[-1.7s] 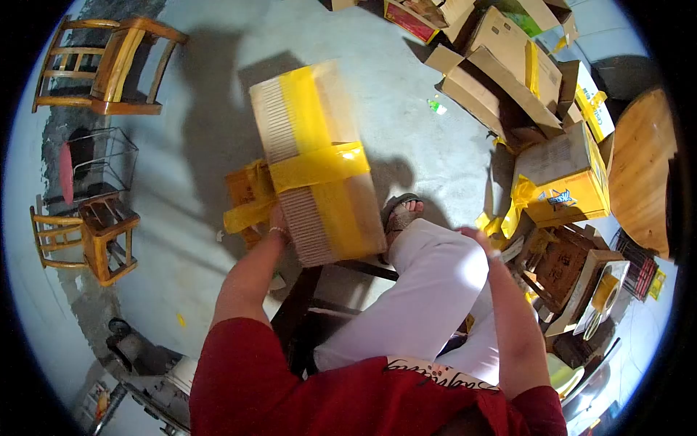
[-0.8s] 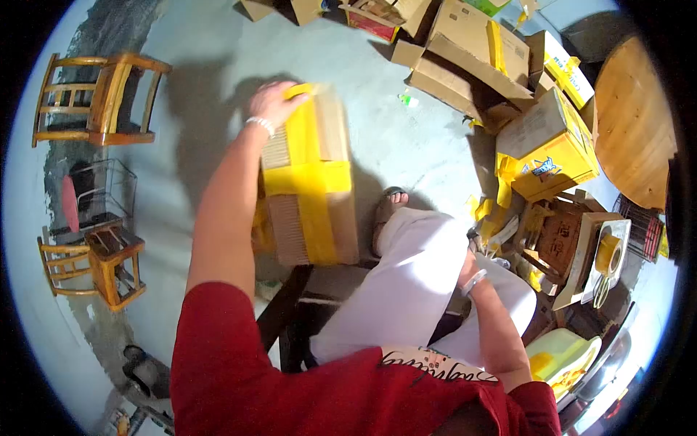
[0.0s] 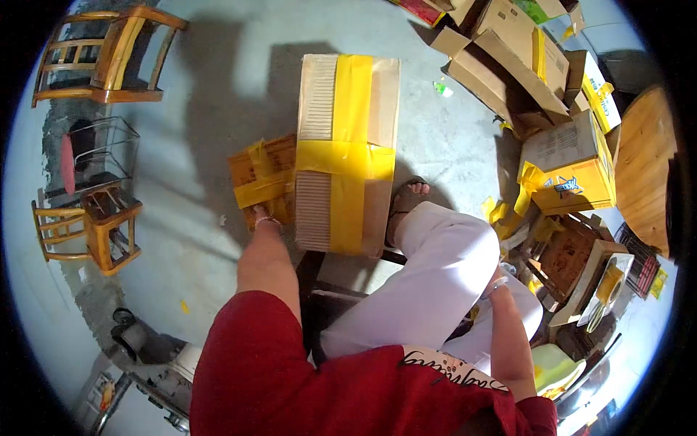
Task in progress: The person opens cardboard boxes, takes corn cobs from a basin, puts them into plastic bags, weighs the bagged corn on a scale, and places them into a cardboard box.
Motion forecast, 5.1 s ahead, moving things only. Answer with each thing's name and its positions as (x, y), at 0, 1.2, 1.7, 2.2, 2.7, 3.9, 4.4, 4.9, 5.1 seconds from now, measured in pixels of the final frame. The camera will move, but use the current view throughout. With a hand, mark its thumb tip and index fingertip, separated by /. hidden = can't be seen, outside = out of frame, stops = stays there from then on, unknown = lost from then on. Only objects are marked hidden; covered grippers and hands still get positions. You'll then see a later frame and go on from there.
sealed cardboard box with crossed yellow tape: (347, 156) (347, 156) (347, 156) (362, 151) (373, 165) (418, 150) stops
yellow and white printed carton: (568, 167) (568, 167) (568, 167) (568, 167) (568, 167) (568, 167) (579, 171) (583, 169) (589, 171)
left hand: (260, 236)/(265, 218) (261, 189)/(266, 191) (306, 106)/(291, 80) (393, 164)/(399, 139) (402, 171)/(400, 138) (559, 232)/(556, 218) (562, 239)/(559, 226) stops
right hand: (467, 263)/(469, 255) (472, 266)/(475, 263) (492, 270)/(491, 258) (508, 287)/(508, 275) (503, 307)/(506, 295) (539, 234)/(538, 225) (598, 169)/(612, 161) (596, 162)/(602, 156) (603, 157)/(607, 156)

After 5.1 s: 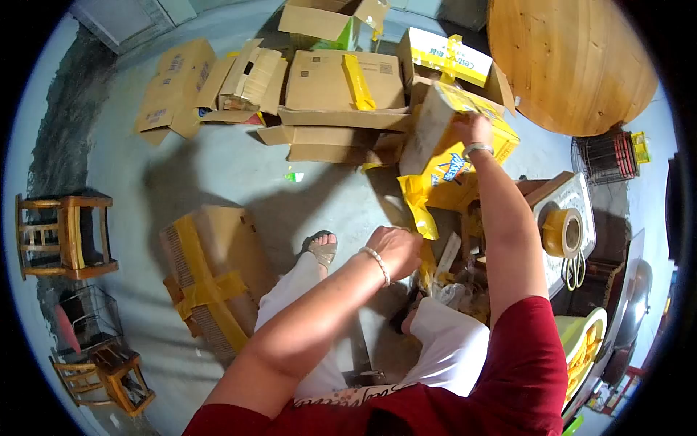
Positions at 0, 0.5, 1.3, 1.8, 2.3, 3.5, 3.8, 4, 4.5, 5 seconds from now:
yellow and white printed carton: (457, 147) (453, 134) (453, 134) (453, 134) (453, 134) (417, 149) (411, 96) (427, 108) (430, 117) (429, 148)
large open brown cardboard box: (342, 100) (342, 100) (343, 98) (321, 117) (293, 147) (284, 162) (284, 160) (286, 169) (228, 110) (330, 153)
left hand: (413, 258)/(408, 252) (395, 255)/(394, 251) (394, 271)/(392, 257) (397, 264)/(392, 248) (335, 215)/(323, 163) (313, 196)/(305, 189) (314, 209)/(310, 198) (294, 193)/(288, 180) (261, 162)/(245, 157) (346, 205)/(341, 188)
right hand: (457, 122)/(465, 116) (393, 107)/(386, 86) (374, 134)/(378, 125) (368, 72)/(372, 69) (361, 54)/(362, 45) (417, 195)/(406, 195) (451, 145)/(441, 148) (472, 157)/(465, 160) (444, 156)/(441, 158) (391, 259)/(395, 252)

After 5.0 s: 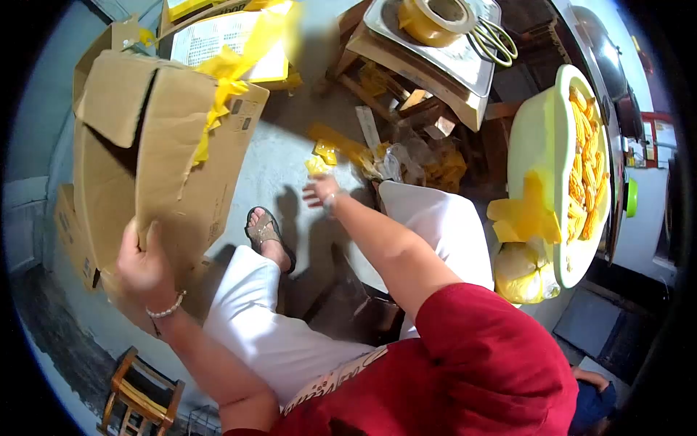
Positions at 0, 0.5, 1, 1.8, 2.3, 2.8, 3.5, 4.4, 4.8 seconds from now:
large open brown cardboard box: (169, 169) (188, 176) (188, 165) (278, 169) (281, 182) (303, 170) (299, 173) (311, 193) (301, 197)
crumpled yellow tape scraps: (327, 155) (327, 155) (333, 140) hidden hidden hidden hidden hidden hidden
left hand: (152, 223)/(144, 214) (165, 229)/(158, 224) (178, 219)/(167, 213) (283, 254)/(280, 243) (319, 215)/(317, 215) (341, 196)/(334, 191) (289, 245)/(285, 236) (313, 267)/(299, 245) (307, 264)/(301, 251)
right hand: (304, 186)/(307, 176) (309, 198)/(304, 192) (338, 157)/(333, 150) (402, 187)/(399, 180) (427, 247)/(415, 231) (421, 224)/(412, 207) (431, 234)/(421, 217) (551, 237)/(575, 207) (553, 232)/(574, 204)

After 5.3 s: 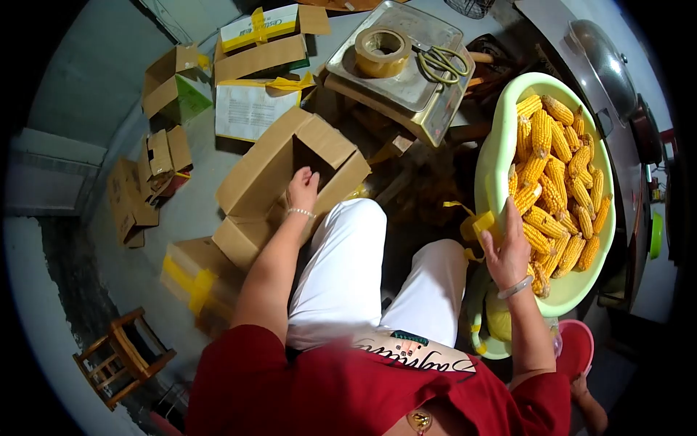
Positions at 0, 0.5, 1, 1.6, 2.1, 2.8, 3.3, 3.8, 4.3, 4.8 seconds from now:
large open brown cardboard box: (289, 185) (291, 178) (289, 177) (285, 179) (291, 180) (319, 185) stops
yellow and clear plastic bag: (506, 318) (506, 318) (506, 318) (506, 318) (506, 318) (506, 318) (506, 318) (506, 318) (536, 322) (530, 321)
left hand: (317, 173)/(309, 169) (330, 138)/(320, 138) (365, 153)/(355, 141) (349, 177)/(339, 155) (319, 207)/(313, 201) (432, 219)/(435, 203) (486, 228)/(485, 223) (470, 229)/(470, 226) (448, 220)/(450, 220) (446, 221)/(449, 221)
right hand: (487, 234)/(513, 198) (492, 236)/(514, 197) (492, 234)/(511, 195) (490, 232)/(508, 193) (496, 236)/(514, 199) (505, 233)/(517, 211) (521, 281)/(527, 272) (500, 312)/(499, 307) (520, 317)/(520, 314) (502, 303)/(506, 297)

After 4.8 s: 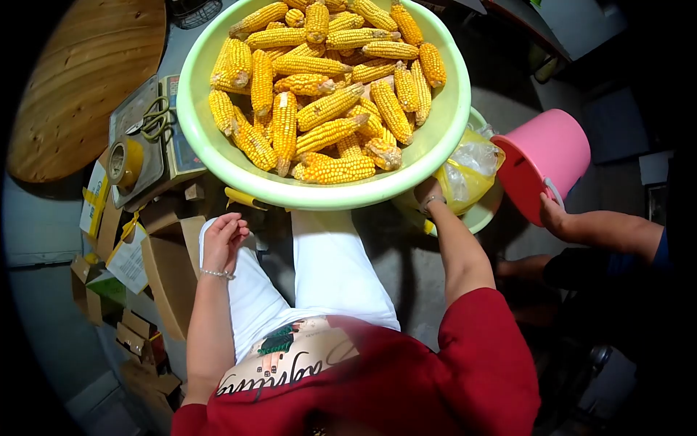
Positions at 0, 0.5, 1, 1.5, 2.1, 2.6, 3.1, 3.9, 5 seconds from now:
green-handled scissors: (151, 121) (151, 121) (151, 121) (151, 121) (151, 121) (151, 121) (138, 129) outside (248, 2)
yellow and clear plastic bag: (466, 172) (471, 165) (468, 162) (464, 171) (413, 201) stops
left hand: (234, 220)/(238, 216) (237, 218)/(242, 215) (245, 214)/(249, 211) (243, 215)/(247, 213) (123, 205)/(120, 204) (117, 170)/(118, 178) stops
right hand: (417, 189)/(417, 180) (436, 169)/(437, 170) (432, 168)/(433, 163) (440, 184)/(443, 176) (502, 140)/(501, 133) (141, 133)/(136, 131) (142, 124)/(146, 119) (250, 11)/outside (259, 10)/(259, 8)

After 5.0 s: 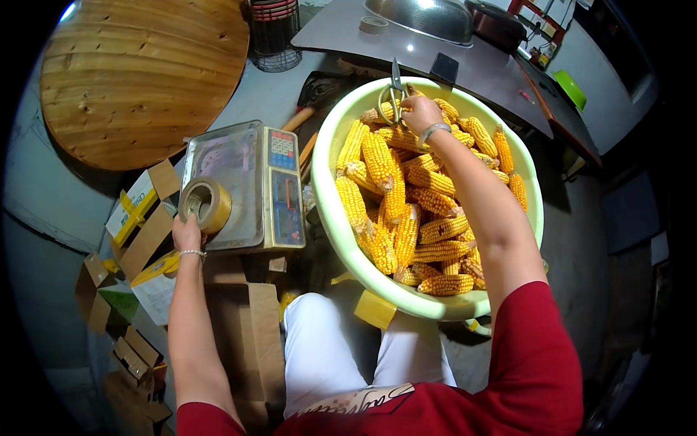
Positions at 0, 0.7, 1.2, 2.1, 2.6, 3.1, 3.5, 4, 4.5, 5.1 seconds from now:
roll of yellow packing tape: (205, 205) (316, 178) (425, 220) (432, 267) (426, 262) (417, 252) (413, 260) (435, 266) (438, 259) (444, 103)
left hand: (193, 213)/(191, 213) (295, 181)/(280, 156) (355, 249)/(342, 212) (396, 254)/(394, 252) (372, 224)/(376, 229) (384, 227)/(384, 229) (378, 219)/(381, 221) (375, 256)/(390, 251) (346, 211)/(353, 207) (398, 243)/(389, 244)
right hand: (407, 111)/(403, 106) (354, 216)/(341, 194) (457, 278)/(438, 232) (451, 311)/(451, 285) (451, 306)/(450, 284) (427, 271)/(427, 240) (430, 280)/(423, 264) (449, 274)/(443, 266) (457, 269)/(448, 259) (442, 114)/(443, 108)

